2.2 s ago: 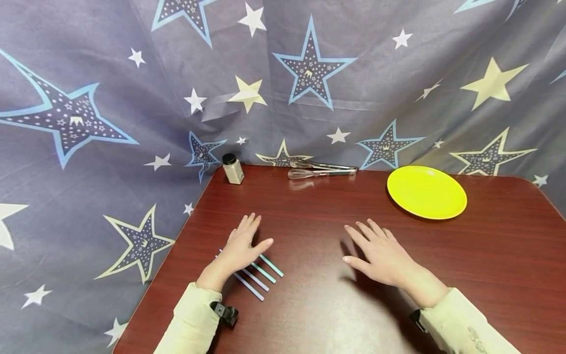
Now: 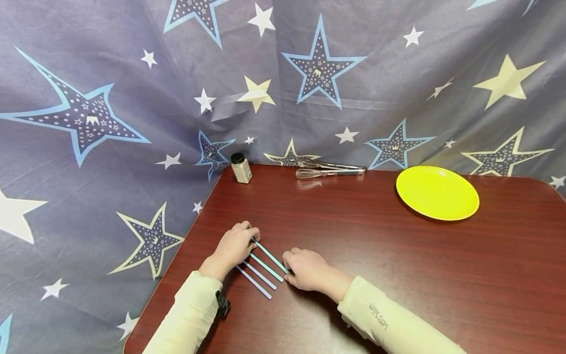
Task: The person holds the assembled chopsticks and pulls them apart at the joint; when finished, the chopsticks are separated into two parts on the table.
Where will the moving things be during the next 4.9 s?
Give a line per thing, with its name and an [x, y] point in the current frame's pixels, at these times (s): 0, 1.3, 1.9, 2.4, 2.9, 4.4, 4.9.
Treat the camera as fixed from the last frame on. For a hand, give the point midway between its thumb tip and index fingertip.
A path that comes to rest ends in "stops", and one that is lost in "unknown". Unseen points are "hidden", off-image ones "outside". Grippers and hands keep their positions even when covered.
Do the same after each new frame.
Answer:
light blue chopstick tip half: [257, 243] [273, 244] [296, 248] [317, 252] [342, 255] [363, 253] [345, 231]
light blue chopstick handle half: [277, 262] [296, 251] [320, 252] [341, 254] [361, 255] hidden [390, 254]
left hand: [252, 242] [261, 244] [286, 248] [308, 251] [336, 256] [353, 253] [332, 234]
right hand: [283, 272] [304, 254] [325, 252] [343, 254] [358, 256] [374, 255] [382, 252]

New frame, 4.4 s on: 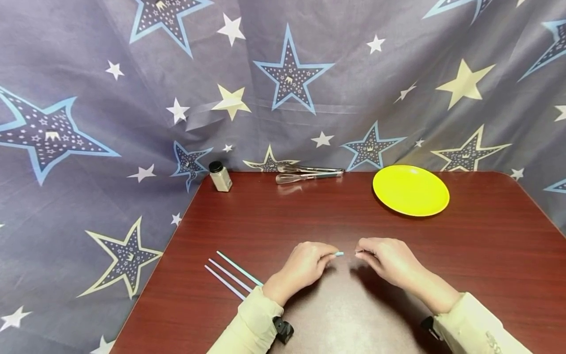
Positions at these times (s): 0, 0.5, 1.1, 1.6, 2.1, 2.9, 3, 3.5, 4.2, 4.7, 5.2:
light blue chopstick tip half: [336, 255] [321, 234] [320, 221] [324, 226] [323, 227] stops
light blue chopstick handle half: hidden [365, 254] [358, 266] [355, 273] [353, 274] hidden hidden hidden [366, 281] stops
left hand: [332, 254] [311, 237] [312, 222] [314, 227] [313, 228] [301, 230] [299, 232] [290, 242] [271, 255] [237, 253] [222, 258]
right hand: [351, 256] [359, 252] [357, 266] [355, 273] [351, 273] [342, 270] [339, 269] [325, 269] [305, 272] [277, 279] [262, 285]

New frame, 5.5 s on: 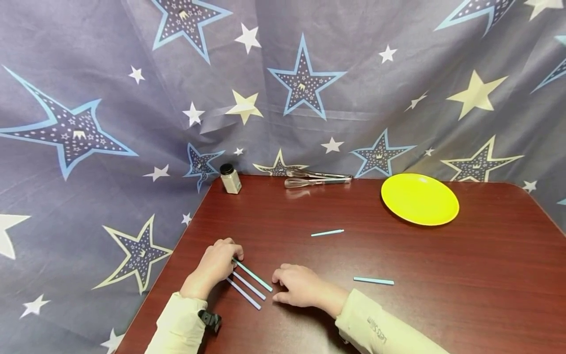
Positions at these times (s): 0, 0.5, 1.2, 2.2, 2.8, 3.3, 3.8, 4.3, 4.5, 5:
turquoise chopstick tip half: [241, 265] [250, 265] [256, 265] [288, 262] [321, 264] [336, 266] [342, 268] [344, 270] [345, 271] [337, 255]
turquoise chopstick handle half: [260, 280] [269, 278] [278, 275] [312, 263] [338, 262] [346, 265] [350, 267] [352, 269] [354, 270] [371, 259]
left hand: [232, 261] [236, 260] [241, 261] [275, 261] [312, 267] [329, 269] [334, 271] [336, 272] [337, 274] [329, 259]
right hand: [269, 290] [271, 288] [281, 280] [314, 264] [325, 264] [335, 270] [339, 272] [342, 273] [342, 275] [356, 266]

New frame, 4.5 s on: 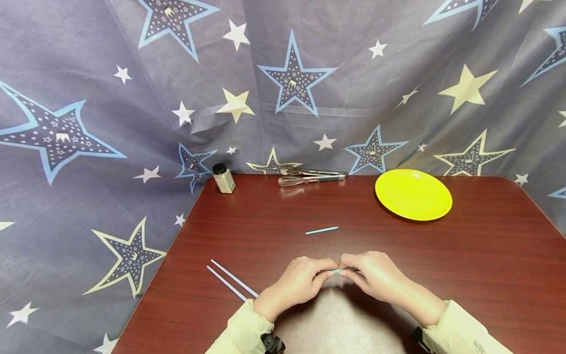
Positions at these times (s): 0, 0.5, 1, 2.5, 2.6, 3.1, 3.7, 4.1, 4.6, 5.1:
turquoise chopstick tip half: [333, 271] [326, 256] [318, 242] [324, 232] stops
turquoise chopstick handle half: [341, 270] [359, 259] [360, 260] [354, 268] [354, 269] [356, 270] [357, 271] [357, 274] [365, 274] [365, 274]
left hand: [331, 272] [323, 257] [310, 243] [309, 233] [309, 233] [310, 231] [309, 230] [311, 231] [311, 236] [299, 245]
right hand: [336, 273] [349, 264] [357, 261] [357, 268] [357, 268] [357, 270] [358, 271] [359, 271] [349, 267] [335, 269]

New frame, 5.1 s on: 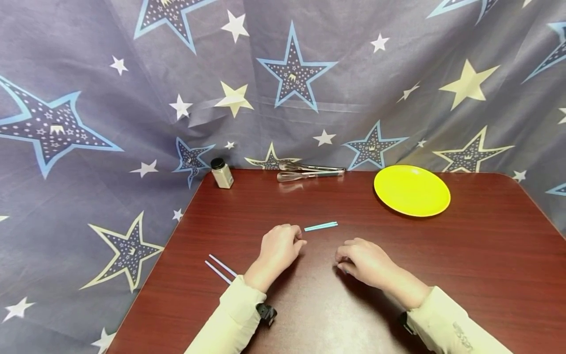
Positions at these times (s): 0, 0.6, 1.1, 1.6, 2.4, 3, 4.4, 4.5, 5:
lavender chopstick tip half: [222, 265] [222, 265] [222, 265] [219, 270] [230, 268] [242, 265] [299, 261] [300, 262] [312, 264]
lavender chopstick handle half: [235, 274] [235, 274] [235, 274] [239, 287] [254, 278] [265, 277] [312, 261] [309, 262] [317, 264]
left hand: [297, 241] [276, 255] [238, 255] [218, 261] [222, 265] [234, 258] [290, 257] [295, 259] [310, 263]
right hand: [333, 265] [305, 269] [280, 281] [266, 289] [265, 287] [275, 281] [300, 262] [303, 263] [316, 265]

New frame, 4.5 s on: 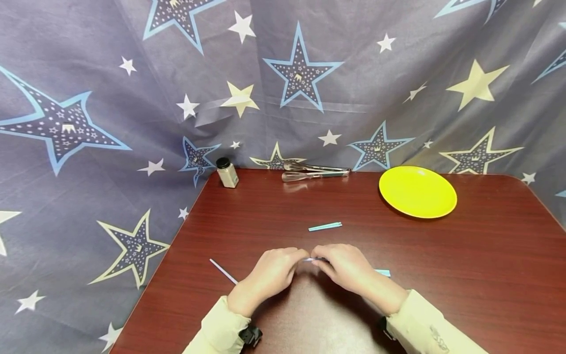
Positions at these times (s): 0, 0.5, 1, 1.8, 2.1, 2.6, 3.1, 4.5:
lavender chopstick tip half: [307, 260] [318, 262] [326, 261] [329, 259] [329, 259] [330, 259] [329, 250] [332, 228]
lavender chopstick handle half: [316, 260] [324, 262] [331, 261] [333, 260] [333, 260] [334, 260] hidden [358, 261]
left hand: [299, 259] [314, 262] [321, 262] [321, 263] [321, 263] [322, 264] [322, 255] [312, 230]
right hand: [308, 263] [320, 265] [328, 264] [331, 264] [332, 264] [334, 264] [339, 253] [355, 260]

